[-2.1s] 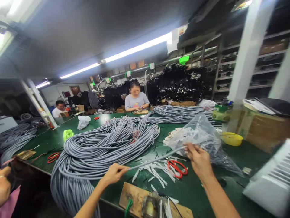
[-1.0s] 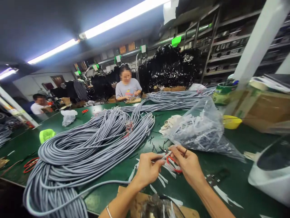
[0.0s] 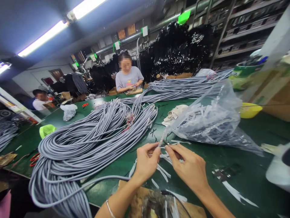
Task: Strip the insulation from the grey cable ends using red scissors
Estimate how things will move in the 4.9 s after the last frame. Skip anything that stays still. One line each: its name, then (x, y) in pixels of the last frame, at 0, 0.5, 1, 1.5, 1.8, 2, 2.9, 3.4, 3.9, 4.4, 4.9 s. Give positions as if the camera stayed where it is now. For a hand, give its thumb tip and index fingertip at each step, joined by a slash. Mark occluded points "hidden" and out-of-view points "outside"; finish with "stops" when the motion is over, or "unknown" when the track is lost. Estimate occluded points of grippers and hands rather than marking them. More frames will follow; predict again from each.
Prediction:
grey cable: (119, 177) (121, 173) (117, 173) (118, 172) (119, 171) (119, 172) (118, 171) (115, 173) (118, 173) (121, 167) (119, 172)
left hand: (162, 147)/(163, 145) (161, 150)/(164, 147) (155, 145)/(157, 146) (156, 147)/(159, 147) (157, 147)/(160, 148) (156, 147)/(160, 148) (156, 147)/(161, 149) (154, 144)/(159, 150) (159, 145)/(160, 152) (156, 147)/(160, 151) (156, 145)/(160, 153)
right hand: (167, 147)/(165, 150) (166, 148)/(162, 152) (166, 147)/(162, 149) (166, 148)/(164, 149) (167, 148)/(164, 150) (168, 148)/(165, 151) (158, 164)/(156, 168) (166, 147)/(165, 152) (166, 148)/(165, 155) (156, 166)/(152, 169) (167, 147)/(166, 151)

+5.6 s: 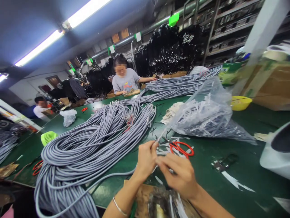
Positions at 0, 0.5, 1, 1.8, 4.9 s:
grey cable: (122, 174) (122, 175) (124, 173) (119, 172) (115, 199)
left hand: (153, 142)/(159, 150) (156, 144)/(162, 152) (157, 146)/(163, 150) (153, 143)/(159, 142) unknown
right hand: (162, 158)/(159, 162) (164, 144)/(163, 150) (165, 146)/(162, 151) (159, 144)/(161, 149) (172, 143)/(174, 139)

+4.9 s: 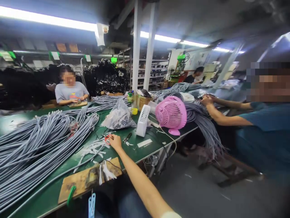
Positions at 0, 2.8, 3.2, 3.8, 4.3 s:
grey cable: (61, 176) (61, 176) (68, 175) (56, 185) (61, 182)

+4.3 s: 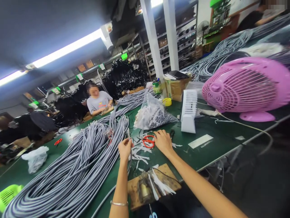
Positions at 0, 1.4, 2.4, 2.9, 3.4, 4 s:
grey cable: (111, 191) (124, 138) (122, 141) (128, 143) (115, 187) (114, 183)
red scissors: (148, 142) (135, 140) (133, 137) (140, 135) (143, 136) (139, 145)
left hand: (133, 137)/(132, 138) (129, 138)/(126, 139) (125, 139)/(123, 139) (135, 141)/(132, 140) (129, 138)/(129, 138) (129, 139)/(131, 139)
right hand: (150, 139)/(151, 135) (132, 141)/(134, 135) (130, 136)/(133, 135) (132, 137)/(136, 135) (136, 134)/(141, 137) (131, 143)/(138, 145)

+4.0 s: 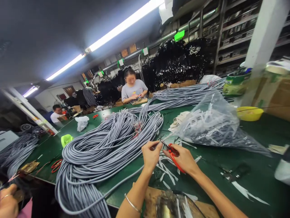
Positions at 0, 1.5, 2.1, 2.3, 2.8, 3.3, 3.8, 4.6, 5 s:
grey cable: (131, 176) (126, 178) (152, 158) (152, 157) (124, 184) (124, 184) (151, 156) (122, 185) (124, 183)
red scissors: (173, 154) (172, 157) (173, 157) (173, 157) (168, 160) (169, 154) (170, 151) (175, 148) (172, 150)
left hand: (161, 143)/(162, 142) (160, 139)/(159, 134) (172, 142)/(176, 139) (171, 140)/(175, 137) (188, 115)/(190, 113) (166, 127)/(165, 128) (155, 147)/(155, 148) (156, 152)/(158, 149) (161, 154)/(162, 147)
right hand: (162, 148)/(171, 155) (169, 152)/(169, 157) (172, 152)/(170, 157) (173, 152)/(172, 157) (166, 156)/(169, 157) (168, 154)/(169, 150) (171, 148)/(172, 143) (170, 145)/(172, 150) (163, 146)/(164, 149)

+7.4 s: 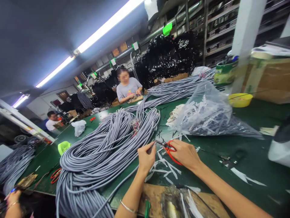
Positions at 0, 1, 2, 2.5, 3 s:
grey cable: (128, 176) (135, 172) (125, 176) (127, 175) (129, 173)
left hand: (155, 145)/(157, 142) (165, 149)/(166, 158) (146, 142)/(151, 143) (147, 142)/(151, 145) (149, 145)/(151, 142)
right hand: (166, 146)/(169, 148) (168, 149)/(169, 146) (193, 141)/(190, 145) (171, 149)/(169, 152) (240, 159)/(222, 157)

